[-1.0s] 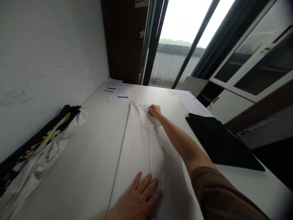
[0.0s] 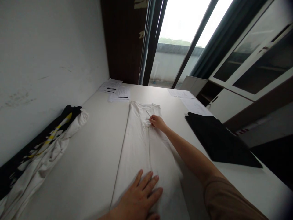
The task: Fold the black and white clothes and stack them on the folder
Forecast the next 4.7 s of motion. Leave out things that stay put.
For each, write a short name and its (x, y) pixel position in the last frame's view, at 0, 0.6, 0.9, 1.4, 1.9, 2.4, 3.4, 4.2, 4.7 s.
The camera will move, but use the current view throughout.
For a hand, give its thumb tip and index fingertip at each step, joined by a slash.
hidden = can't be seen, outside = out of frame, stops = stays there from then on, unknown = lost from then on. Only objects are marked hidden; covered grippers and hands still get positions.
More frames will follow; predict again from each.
left hand: outside/(163, 191) outside/(163, 191) outside/(163, 191) outside/(163, 191) (156, 217)/(161, 190) outside/(162, 190) outside/(171, 211) outside (118, 194)/(133, 185)
right hand: (151, 119)/(151, 121) (151, 110)/(152, 112) (149, 110)/(149, 111) (143, 111)/(148, 107) (129, 110)/(130, 105) (137, 113)/(137, 107) (146, 146)/(142, 136) (149, 137)/(147, 128) (189, 194)/(178, 176)

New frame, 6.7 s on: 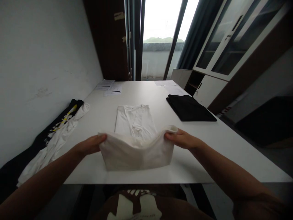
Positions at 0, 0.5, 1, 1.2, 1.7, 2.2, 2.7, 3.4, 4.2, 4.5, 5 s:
white T-shirt: (136, 139) (136, 128) (135, 124) (136, 124) (136, 123) (134, 125) stops
left hand: (106, 136)/(111, 143) (119, 106)/(125, 108) unknown
right hand: (165, 134)/(155, 138) (148, 103)/(146, 106) (144, 102)/(144, 104) (146, 104)/(146, 105) (148, 104)/(148, 104) (138, 110)/(138, 107) (142, 109)/(146, 105) (139, 112)/(140, 109) (140, 123)/(140, 117) (140, 133)/(141, 122) (140, 144)/(139, 126)

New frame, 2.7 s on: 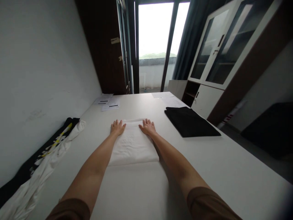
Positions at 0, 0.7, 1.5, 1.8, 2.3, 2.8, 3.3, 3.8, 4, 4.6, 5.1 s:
left hand: (125, 124)/(121, 121) (130, 135)/(129, 129) (126, 147)/(126, 138) (130, 158)/(130, 144) (133, 168)/(133, 147) (131, 169)/(134, 153) (121, 163)/(126, 151) (128, 141)/(128, 134) (120, 137)/(120, 130) (122, 131)/(121, 126) (124, 126)/(123, 122)
right hand: (139, 125)/(143, 120) (135, 128)/(136, 124) (136, 141)/(137, 134) (137, 155)/(138, 141) (137, 169)/(135, 146) (139, 173)/(138, 151) (145, 167)/(140, 156) (138, 164)/(134, 149) (141, 161)/(135, 150) (136, 136)/(136, 128) (136, 128)/(138, 123)

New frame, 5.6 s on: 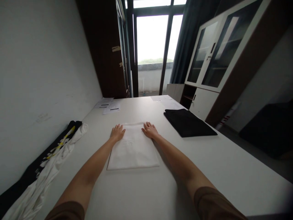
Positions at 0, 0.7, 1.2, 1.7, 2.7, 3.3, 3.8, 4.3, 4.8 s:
left hand: (124, 129)/(123, 125) (126, 135)/(126, 130) (128, 137)/(125, 131) (126, 135)/(124, 130) (126, 131)/(123, 126) (117, 137)/(115, 132) (139, 149)/(138, 139) (122, 137)/(118, 132) (139, 150)/(139, 140)
right hand: (142, 128)/(144, 124) (135, 136)/(135, 129) (135, 137)/(135, 130) (134, 138)/(133, 131) (142, 132)/(144, 126) (133, 138)/(133, 131) (147, 130)/(149, 125) (132, 139)/(133, 131) (144, 133)/(145, 127)

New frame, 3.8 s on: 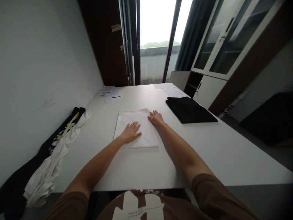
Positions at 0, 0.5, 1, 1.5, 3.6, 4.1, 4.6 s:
white T-shirt: (136, 129) (136, 129) (136, 129) (136, 129) (137, 137) (137, 138) hidden
left hand: (140, 133)/(140, 124) (124, 123)/(121, 118) (140, 134)/(141, 126) (123, 123)/(119, 119) (122, 122)/(122, 123) (134, 118)/(133, 115) (136, 111)/(142, 115)
right hand: (148, 117)/(150, 112) (134, 124)/(135, 117) (145, 119)/(147, 114) (129, 131)/(130, 123) (149, 120)/(146, 119) (145, 118)/(142, 117) unknown

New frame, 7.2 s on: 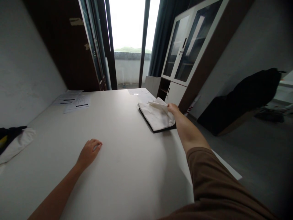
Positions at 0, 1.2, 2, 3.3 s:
crumpled white garment: (17, 146) (17, 146) (17, 146) (74, 149)
left hand: (101, 145)/(102, 146) (102, 144)/(102, 145) (99, 147)/(101, 147) (100, 138)/(102, 132)
right hand: (167, 110)/(167, 109) (156, 107)/(158, 103) (159, 123)/(166, 120) (123, 130)/(122, 127)

